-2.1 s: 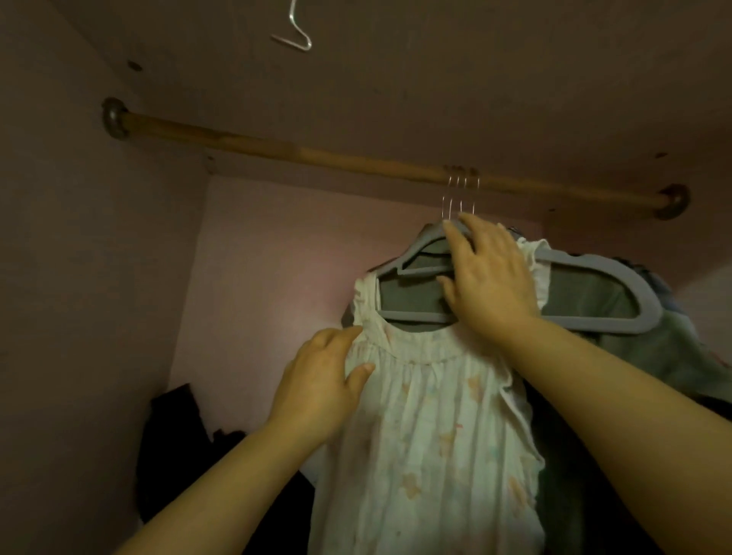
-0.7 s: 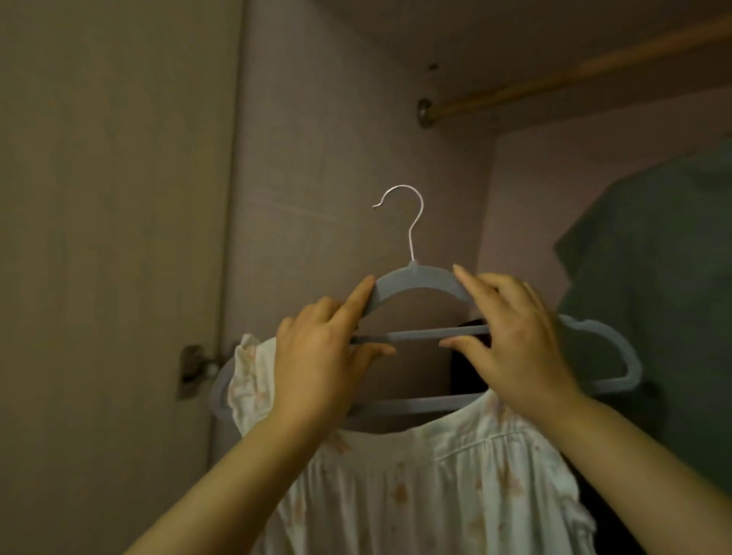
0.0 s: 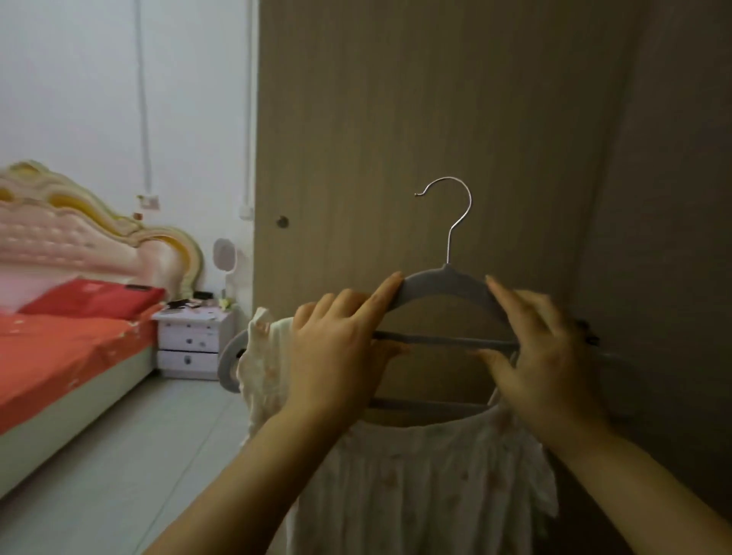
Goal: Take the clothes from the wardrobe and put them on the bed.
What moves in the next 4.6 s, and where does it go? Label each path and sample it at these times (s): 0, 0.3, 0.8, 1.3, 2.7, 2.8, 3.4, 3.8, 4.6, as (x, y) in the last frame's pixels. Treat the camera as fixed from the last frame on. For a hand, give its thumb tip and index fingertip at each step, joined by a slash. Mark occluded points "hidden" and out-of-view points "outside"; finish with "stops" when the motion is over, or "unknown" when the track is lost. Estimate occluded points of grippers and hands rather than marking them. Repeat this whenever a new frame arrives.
white floral sleeveless dress on grey hanger: (412, 475) (259, 518) outside outside outside outside outside outside outside
left hand: (397, 345)/(390, 274) (225, 359)/(201, 281) outside outside outside outside outside outside outside
right hand: (477, 357)/(490, 279) (311, 365)/(321, 281) outside outside outside outside outside outside outside

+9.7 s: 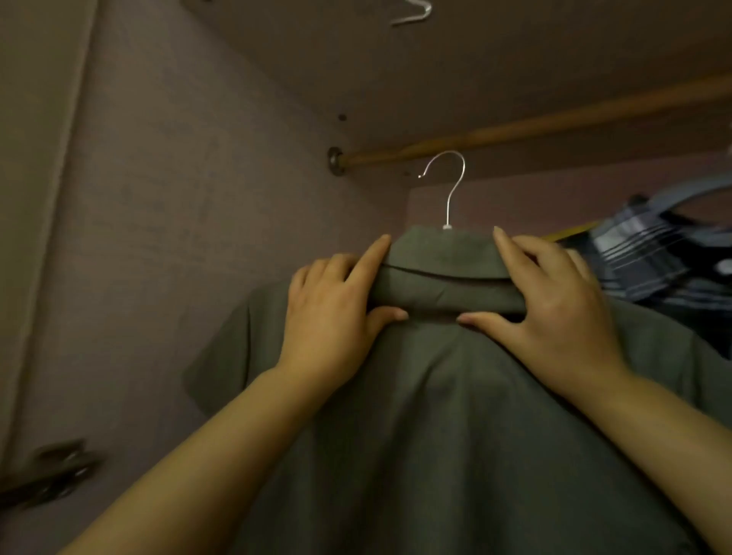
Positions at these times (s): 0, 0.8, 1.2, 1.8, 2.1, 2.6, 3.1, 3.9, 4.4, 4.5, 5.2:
right hand: (462, 314)/(503, 231) outside unknown

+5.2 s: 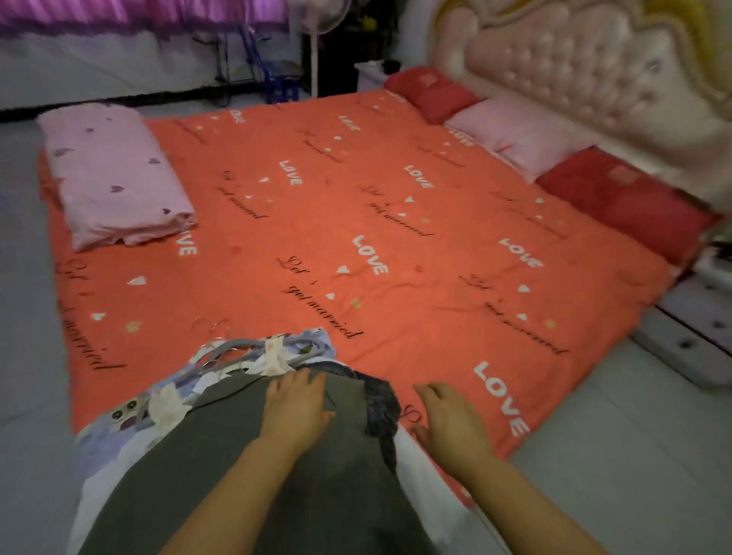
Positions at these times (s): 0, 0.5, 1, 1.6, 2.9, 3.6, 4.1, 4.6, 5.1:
left hand: (336, 401)/(325, 364) outside unknown
right hand: (410, 418)/(411, 378) outside unknown

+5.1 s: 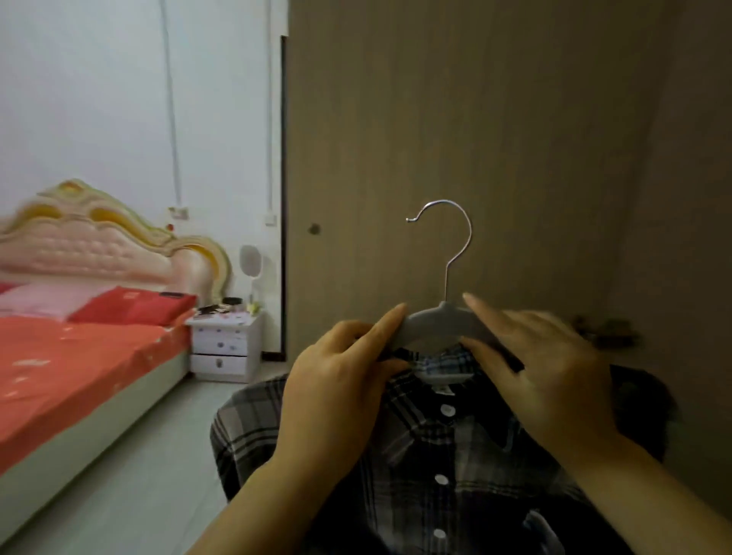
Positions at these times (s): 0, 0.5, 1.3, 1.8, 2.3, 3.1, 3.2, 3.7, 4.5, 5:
dark plaid shirt on grey hanger: (440, 475) outside outside outside outside outside outside outside hidden hidden
left hand: (401, 363)/(404, 305) outside outside outside outside outside outside outside outside outside/(46, 496)
right hand: (468, 335)/(473, 292) outside/(11, 345) outside outside outside outside outside outside outside/(4, 373) outside

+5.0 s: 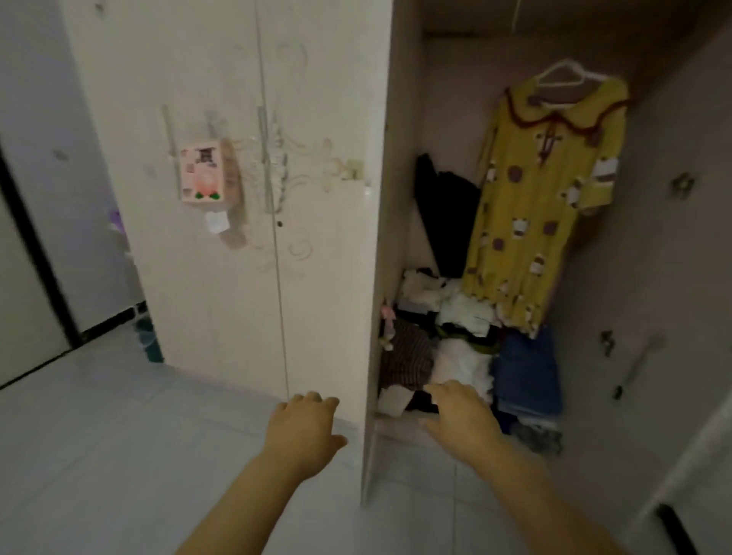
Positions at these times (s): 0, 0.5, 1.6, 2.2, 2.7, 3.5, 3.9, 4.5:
yellow nightdress with red trim on white hanger: (538, 200) (538, 200) (538, 200) (550, 166) (504, 157) (361, 269) (332, 346) outside
left hand: (349, 428)/(338, 393) (470, 314)/(462, 302) (525, 148)/(520, 133) (538, 101)/(533, 77) (511, 81)/(502, 58) (426, 179)/(409, 170) (438, 212)/(419, 208) (453, 378)/(445, 377)
right hand: (419, 411)/(420, 390) (517, 318)/(521, 306) (551, 137)/(550, 123) (558, 86)/(571, 59) (534, 80)/(549, 58) (436, 171)/(429, 151) (427, 206)/(415, 180) (356, 349)/(335, 293)

